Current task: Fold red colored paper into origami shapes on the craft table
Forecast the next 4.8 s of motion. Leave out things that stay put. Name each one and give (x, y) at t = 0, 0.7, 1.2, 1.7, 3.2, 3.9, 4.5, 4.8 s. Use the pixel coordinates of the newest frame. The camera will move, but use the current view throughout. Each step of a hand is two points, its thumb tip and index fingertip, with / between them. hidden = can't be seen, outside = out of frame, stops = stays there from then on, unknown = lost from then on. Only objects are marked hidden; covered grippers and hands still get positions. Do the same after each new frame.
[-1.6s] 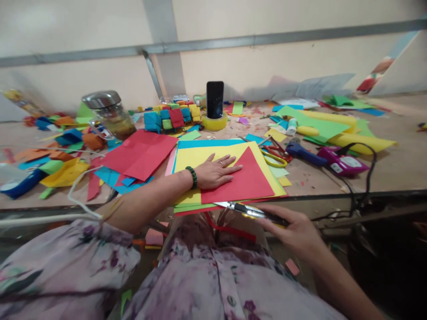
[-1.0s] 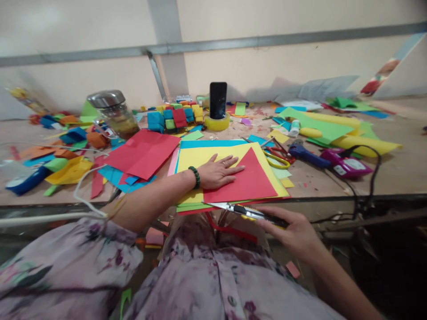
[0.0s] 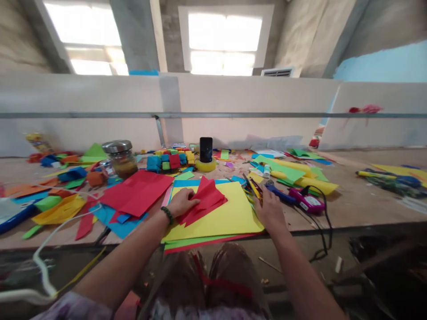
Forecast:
red square origami paper: (208, 197) (205, 200) (205, 200) (205, 200) (210, 218) (201, 228) (204, 218) (209, 213)
red paper offcut strip: (193, 210) (161, 185) (128, 185) (91, 186) (115, 198) stops
left hand: (201, 199)/(193, 200) (166, 182)/(172, 181) unknown
right hand: (259, 196)/(262, 186) (265, 195)/(265, 192) (264, 195)/(264, 195) (264, 196)/(263, 192) (219, 206)/(215, 207) (218, 213)/(212, 216) (230, 222)/(225, 217) (242, 213)/(233, 214)

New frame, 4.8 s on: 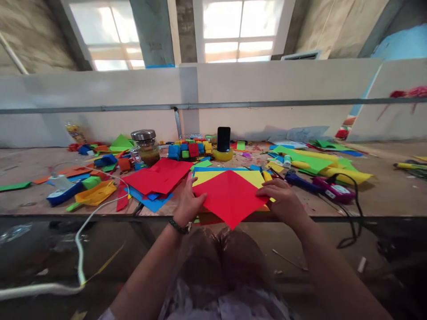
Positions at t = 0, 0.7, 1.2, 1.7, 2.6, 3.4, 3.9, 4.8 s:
red square origami paper: (231, 196) (234, 192) (235, 200) (238, 220) (240, 257) (228, 189) (235, 192) (233, 189)
left hand: (207, 194)/(199, 179) (215, 197)/(211, 202) (215, 195)/(212, 193) (232, 205)/(222, 212) (245, 224)/(241, 231) (229, 168)/(225, 172) (221, 189)/(233, 192) (230, 198)/(229, 193)
right hand: (265, 196)/(256, 197) (245, 196)/(254, 204) (240, 193)/(251, 196) (244, 210)/(246, 213) (246, 237)/(254, 251) (235, 180)/(241, 184) (236, 185)/(240, 186) (238, 204)/(234, 206)

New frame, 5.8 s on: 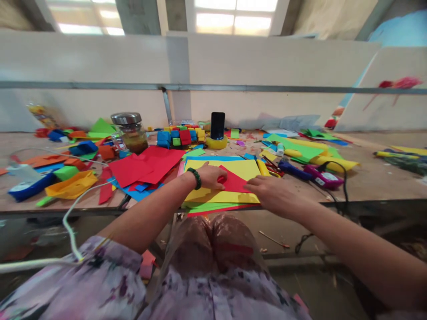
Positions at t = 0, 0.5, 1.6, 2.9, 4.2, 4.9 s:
red square origami paper: (232, 181) (216, 174) (221, 179) (222, 179) (231, 188) (213, 192)
left hand: (225, 188)/(223, 182) (242, 214)/(232, 184) (217, 205)/(208, 186) (200, 196)/(196, 188) (214, 205)/(211, 213) (198, 179)/(181, 159)
right hand: (257, 192)/(248, 193) (236, 196)/(232, 194) (248, 193)/(238, 193) (265, 197)/(251, 196) (242, 181)/(244, 187) (255, 184)/(248, 184)

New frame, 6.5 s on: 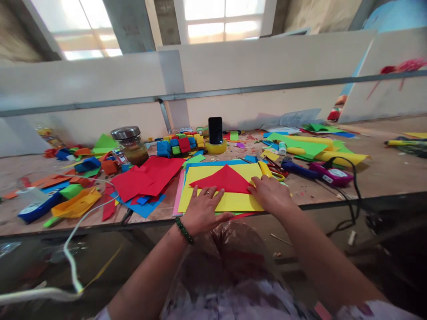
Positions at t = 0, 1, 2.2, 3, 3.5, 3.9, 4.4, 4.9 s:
red square origami paper: (225, 180) (228, 181) (224, 192) (218, 181) (223, 188) (222, 190) (221, 191) (225, 193)
left hand: (233, 214)/(226, 192) (210, 186)/(200, 176) (204, 203)/(203, 212) (195, 183)/(193, 190) (199, 189)/(194, 196) (199, 195)/(197, 195) (205, 190)/(196, 185) (211, 185)/(205, 183)
right hand: (251, 186)/(251, 183) (275, 200)/(261, 196) (252, 202)/(247, 192) (239, 179)/(243, 182) (238, 187)/(248, 190) (235, 186)/(242, 184) (233, 188)/(234, 171) (241, 181)/(240, 166)

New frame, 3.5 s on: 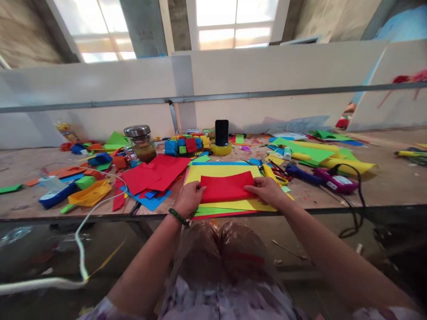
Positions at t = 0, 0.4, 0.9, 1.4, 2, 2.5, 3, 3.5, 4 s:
red square origami paper: (227, 188) (226, 189) (224, 191) (229, 193) (246, 208) (249, 216) (248, 219) (242, 222) (238, 212)
left hand: (204, 187)/(199, 194) (203, 193)/(201, 193) (209, 189)/(201, 184) (216, 183)/(211, 181) (221, 193)/(217, 200) (218, 197)/(213, 206) (215, 200)/(211, 207) (210, 204)/(205, 206) (207, 192)/(202, 197)
right hand: (242, 187)/(251, 191) (239, 186)/(245, 185) (237, 188)/(239, 172) (245, 181)/(245, 167) (265, 195)/(268, 191) (271, 203)/(275, 199) (282, 206)/(283, 205) (285, 208)/(278, 210) (275, 190)/(271, 196)

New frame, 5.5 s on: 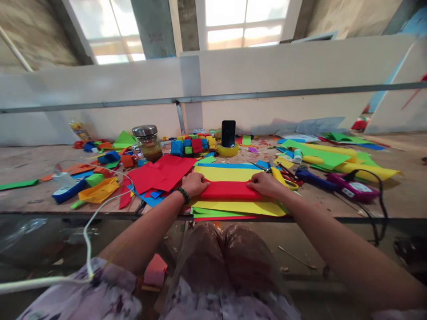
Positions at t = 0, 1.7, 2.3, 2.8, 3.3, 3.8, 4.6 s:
red square origami paper: (230, 190) (232, 189) (236, 191) (232, 188) (228, 192) (228, 191) (248, 221)
right hand: (248, 183)/(251, 188) (233, 201)/(232, 203) (272, 202)/(270, 207) (251, 207)/(244, 207) (252, 206)/(245, 207) (246, 189)/(252, 184) (276, 221)/(271, 212)

